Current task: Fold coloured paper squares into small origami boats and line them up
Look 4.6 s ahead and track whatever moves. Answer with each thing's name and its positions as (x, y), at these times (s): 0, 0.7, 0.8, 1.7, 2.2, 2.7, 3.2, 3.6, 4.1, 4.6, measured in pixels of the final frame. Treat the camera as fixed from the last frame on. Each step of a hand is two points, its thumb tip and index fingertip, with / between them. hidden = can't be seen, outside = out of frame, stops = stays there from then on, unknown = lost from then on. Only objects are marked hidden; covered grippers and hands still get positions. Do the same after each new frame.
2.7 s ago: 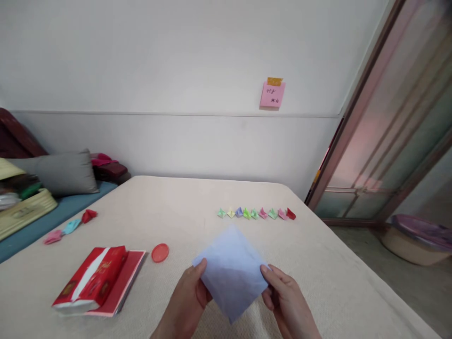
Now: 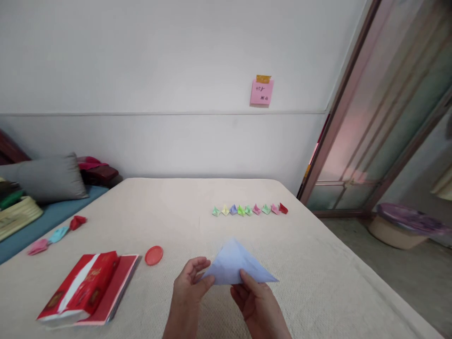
light blue origami paper: (235, 265) (224, 262) (220, 261) (218, 269) (220, 268) (226, 266) (226, 268) (224, 268) (225, 266) (229, 268)
left hand: (214, 271)/(205, 260) (215, 269)/(214, 269) (210, 267)/(209, 265) (215, 271)/(216, 277) (218, 279)/(222, 278) (228, 280)/(233, 280) (230, 287)/(231, 282) (228, 285)/(228, 282) (230, 282)/(229, 281) (218, 271)/(216, 273)
right hand: (240, 269)/(242, 267) (237, 273)/(238, 269) (239, 271)/(240, 267) (239, 271)/(233, 257) (234, 287)/(231, 284) (239, 269)/(245, 281) (239, 271)/(247, 273) (247, 261)/(244, 264) (232, 272)/(231, 283) (230, 275)/(231, 281)

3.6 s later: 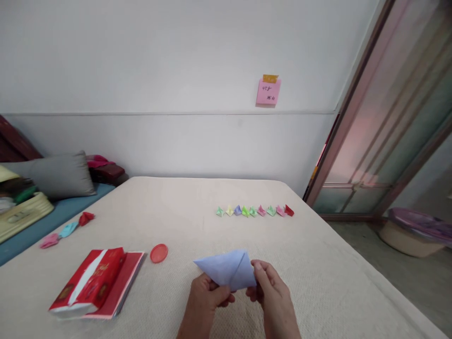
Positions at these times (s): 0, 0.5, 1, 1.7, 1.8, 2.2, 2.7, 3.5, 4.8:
light blue origami paper: (230, 268) (231, 267) (234, 269) (234, 275) (235, 275) (232, 278) (236, 276) (244, 289) (244, 279)
left hand: (234, 285)/(233, 282) (236, 283)/(235, 282) (224, 271)/(221, 273) (220, 266)/(229, 282) (221, 265)/(233, 284) (227, 275)/(231, 282) (238, 294)/(240, 288) (244, 295)/(245, 305) (231, 286)/(226, 263)
right hand: (253, 262)/(249, 266) (237, 273)/(236, 284) (236, 276)/(237, 282) (233, 282)/(234, 282) (234, 283)/(234, 283) (233, 278)/(232, 286) (238, 278)/(240, 288) (248, 275)/(250, 281) (252, 269)/(259, 283)

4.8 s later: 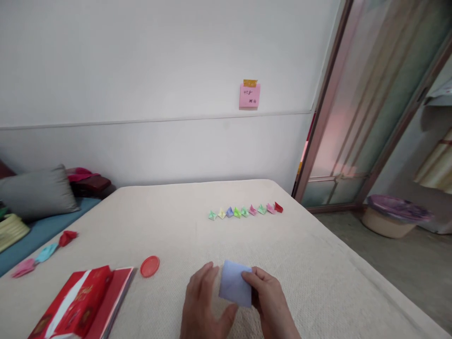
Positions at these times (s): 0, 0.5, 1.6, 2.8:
light blue origami paper: (236, 282) (220, 279) (228, 289) (204, 270)
left hand: (223, 291)/(217, 269) (221, 283)/(224, 291) (232, 291)/(234, 298) (206, 274)/(208, 271)
right hand: (242, 271)/(250, 284) (239, 265)/(237, 267) (227, 289)/(230, 278) unknown

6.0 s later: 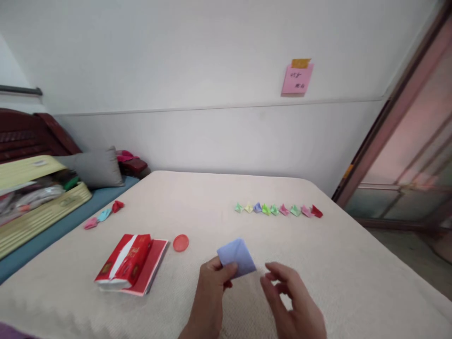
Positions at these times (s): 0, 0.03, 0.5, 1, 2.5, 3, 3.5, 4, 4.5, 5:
light blue origami paper: (237, 258) (240, 260) (255, 275) (251, 280) (255, 292) (258, 286) (258, 292) (258, 289) stops
left hand: (238, 264)/(239, 267) (241, 267)/(242, 269) (259, 286)/(261, 282) (251, 287)/(252, 294) (254, 297)/(259, 292) (253, 290)/(241, 255) (256, 296)/(255, 283) (248, 276)/(254, 276) (251, 292)/(256, 294) (253, 290)/(258, 288)
right hand: (262, 276)/(264, 269) (263, 274)/(265, 267) (268, 286)/(263, 272) (278, 299)/(278, 291) (274, 299)/(271, 307) (269, 287)/(264, 286) (269, 289)/(263, 285) (265, 294)/(257, 284) (268, 297)/(267, 294) (266, 290)/(261, 290)

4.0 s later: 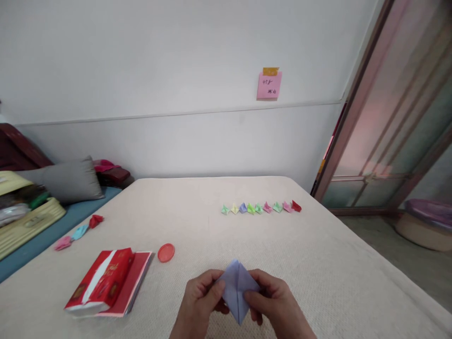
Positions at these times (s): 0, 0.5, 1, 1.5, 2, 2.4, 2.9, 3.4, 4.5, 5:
left hand: (228, 279)/(235, 278) (231, 294)/(234, 296) (231, 293)/(237, 290) (228, 283)/(236, 280) (227, 279)/(235, 278) (233, 294)/(239, 283) (225, 294)/(235, 289) (221, 287)/(227, 288) (219, 284)/(227, 281) (221, 287)/(224, 298)
right hand: (244, 295)/(237, 286) (246, 297)/(244, 295) (244, 291)/(240, 291) (243, 290)/(238, 289) (242, 282)/(237, 290) (242, 290)/(235, 292) (250, 298)/(238, 292) (250, 305)/(241, 300) (241, 294)/(234, 304) (241, 294)/(231, 301)

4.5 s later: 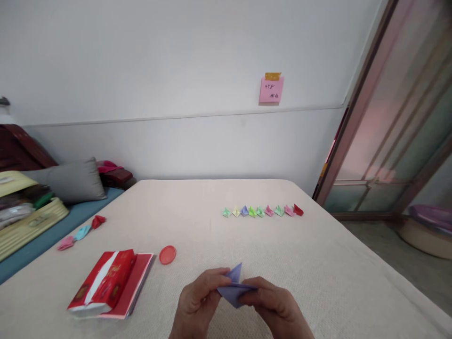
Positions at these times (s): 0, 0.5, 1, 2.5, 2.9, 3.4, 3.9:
left hand: (223, 288)/(230, 284) (224, 290)/(227, 301) (216, 274)/(214, 275) (229, 288)/(229, 286) (227, 287)/(228, 287) (232, 292)/(227, 288) (233, 291)/(228, 289)
right hand: (244, 298)/(238, 308) (244, 298)/(234, 305) (250, 308)/(238, 307) (249, 303)/(237, 283) (248, 294)/(243, 289) (248, 295)/(244, 296) (244, 289)/(247, 283)

